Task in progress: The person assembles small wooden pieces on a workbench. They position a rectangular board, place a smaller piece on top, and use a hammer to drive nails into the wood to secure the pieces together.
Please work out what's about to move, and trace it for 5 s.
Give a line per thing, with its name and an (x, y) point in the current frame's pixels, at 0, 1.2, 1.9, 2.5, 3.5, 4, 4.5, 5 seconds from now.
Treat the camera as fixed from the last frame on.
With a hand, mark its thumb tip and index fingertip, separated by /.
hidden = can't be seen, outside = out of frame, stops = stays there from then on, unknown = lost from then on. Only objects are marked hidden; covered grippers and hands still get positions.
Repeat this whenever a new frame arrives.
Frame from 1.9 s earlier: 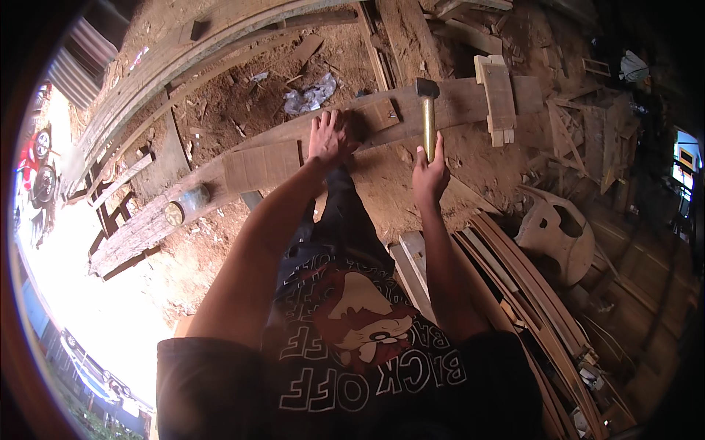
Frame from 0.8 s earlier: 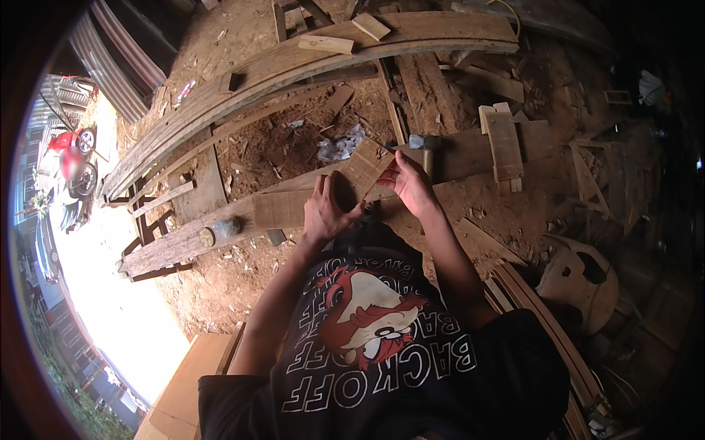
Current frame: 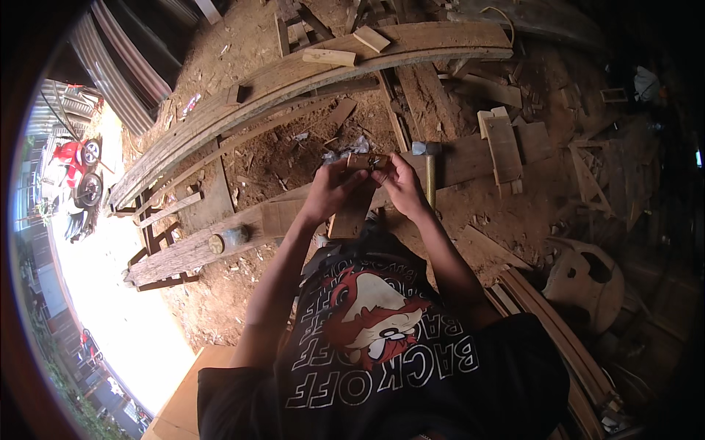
small rectangular wooden board: (356, 196) (370, 204) (374, 201) (379, 208) (377, 208) (379, 210) (402, 203) (376, 203)
left hand: (365, 172)/(365, 170) (369, 166)/(355, 168) (368, 163)/(365, 153) (378, 165)/(368, 166) (383, 174)/(375, 169) (389, 175)/(385, 166) (412, 213)/(413, 161) (397, 221)/(399, 167)
right hand: (372, 170)/(372, 157) (381, 145)/(379, 163) (395, 156)/(377, 152) (385, 175)/(391, 160) (399, 169)/(400, 166) (401, 171)/(403, 169) (431, 187)/(432, 172) (421, 194)/(417, 181)

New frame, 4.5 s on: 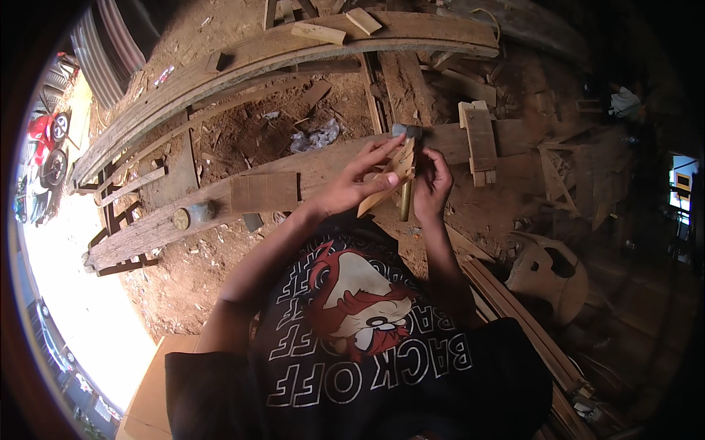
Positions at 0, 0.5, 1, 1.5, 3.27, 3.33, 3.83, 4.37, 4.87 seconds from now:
small rectangular wooden board: (386, 179) (358, 178) (348, 188) (357, 177) (360, 185) stops
left hand: (400, 187)/(402, 137) (379, 198)/(385, 143) (370, 209)/(377, 156) (374, 193)/(379, 139) (386, 183)/(401, 155) (383, 182)/(400, 155) (377, 181)/(393, 156) (381, 184)/(393, 160) (378, 185)/(390, 162)
right hand: (414, 167)/(417, 151) (407, 171)/(405, 157) (397, 174)/(394, 159) (405, 168)/(410, 155) (402, 166)/(408, 166) (401, 164)/(407, 164) (397, 166)/(402, 169) (399, 178)/(400, 170) (399, 174)/(402, 168)

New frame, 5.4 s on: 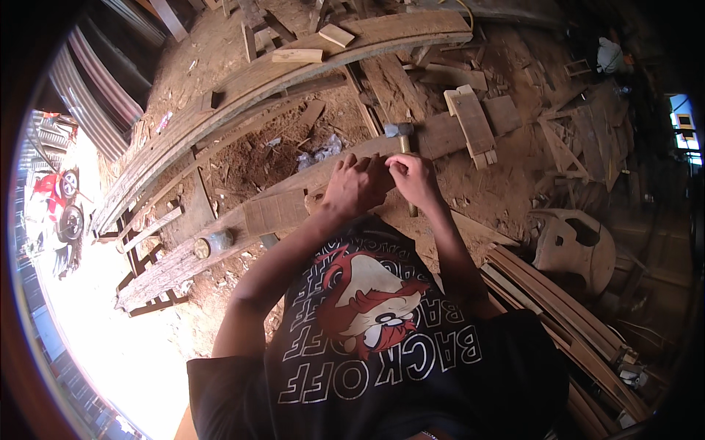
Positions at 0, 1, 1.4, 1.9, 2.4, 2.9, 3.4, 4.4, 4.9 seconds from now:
small rectangular wooden board: (355, 187) (385, 176) (386, 167) (380, 173) (372, 174) (356, 166) (371, 170) (353, 177) (366, 178)
left hand: (379, 187)/(376, 155) (378, 131)/(368, 135) (379, 128)/(374, 137) (366, 128)/(363, 137) (354, 135)/(349, 150) (330, 127)/(338, 149) (352, 136)/(346, 136) (334, 143)/(337, 158) (342, 154)/(347, 163)
right hand: (393, 161)/(392, 163) (366, 213)/(367, 183) (366, 201)/(364, 158) (362, 207)/(363, 166) (361, 212)/(356, 166) (356, 205)/(350, 158) (361, 206)/(357, 162) (359, 212)/(349, 171) (368, 212)/(357, 177)

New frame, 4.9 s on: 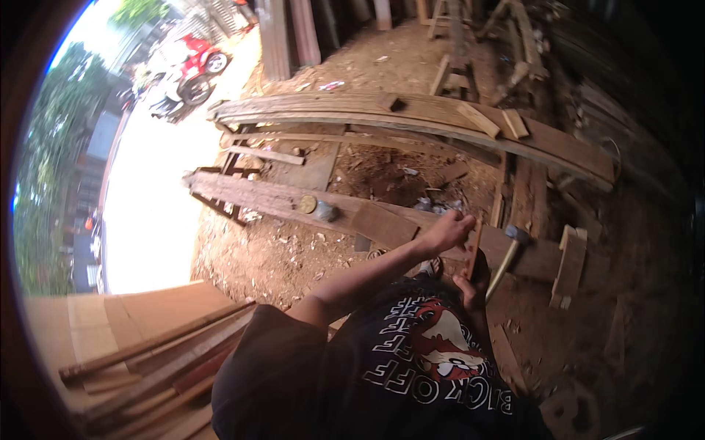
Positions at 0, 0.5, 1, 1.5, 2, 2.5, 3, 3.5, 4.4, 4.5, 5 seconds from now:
small rectangular wooden board: (474, 253) (498, 265) (489, 317) (470, 332) (516, 348) (534, 350) (508, 300) (486, 278) (470, 264) (469, 267) (465, 259)
left hand: (471, 222)/(469, 232) (428, 242)/(430, 249) (404, 291)/(405, 296) (348, 312)/(350, 315) (451, 298)/(452, 293) (377, 251)/(376, 244) (338, 233)/(332, 233) (333, 230)/(340, 232) (469, 234)/(463, 228) (469, 233)/(465, 229) (461, 225)/(462, 231)
right hand: (457, 279)/(468, 248) (486, 278)/(494, 253) (478, 327)/(483, 304) (467, 354)/(456, 314) (514, 364)/(506, 329) (527, 361)/(526, 334) (501, 312)/(497, 287) (477, 291)/(478, 268) (459, 283)/(455, 266) (457, 283)/(456, 267) (454, 280)/(465, 250)

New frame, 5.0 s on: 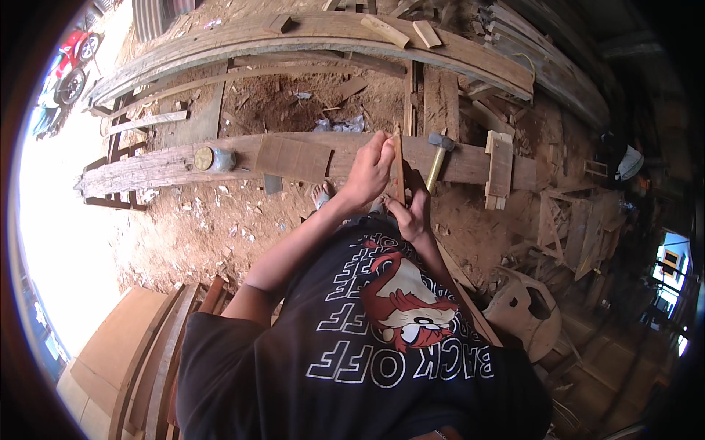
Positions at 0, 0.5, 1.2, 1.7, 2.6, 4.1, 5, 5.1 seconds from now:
small rectangular wooden board: (399, 176) (394, 169) (372, 173) (368, 166) (385, 152) (392, 158) (377, 171) (369, 151)
left hand: (390, 140)/(390, 147) (379, 138)/(379, 151) (344, 141)/(349, 153) (344, 124)/(340, 126) (364, 117)/(373, 126) (379, 130)/(387, 134) (353, 119)/(341, 128) (346, 115)/(341, 125)
right hand: (392, 201)/(396, 166) (386, 202)/(384, 170) (378, 201)/(366, 182) (369, 193)/(357, 162) (381, 184)/(382, 149) (388, 193)/(390, 164) (374, 204)/(367, 167) (377, 187)/(386, 146)

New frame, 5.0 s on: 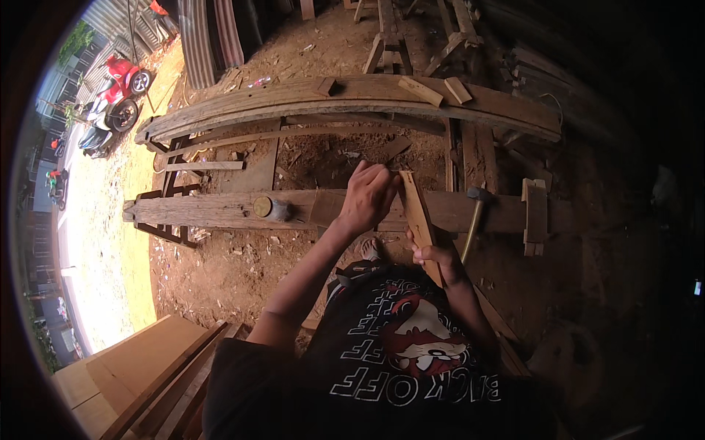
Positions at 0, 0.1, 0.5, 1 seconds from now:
small rectangular wooden board: (420, 223) (412, 205) (417, 218) (416, 232)
left hand: (397, 177)/(387, 185) (391, 173)/(387, 183) (395, 192)/(407, 200) (380, 205)/(390, 212)
right hand: (417, 252)/(411, 220) (420, 238)/(427, 201) (416, 251)/(415, 214) (425, 265)/(427, 218)

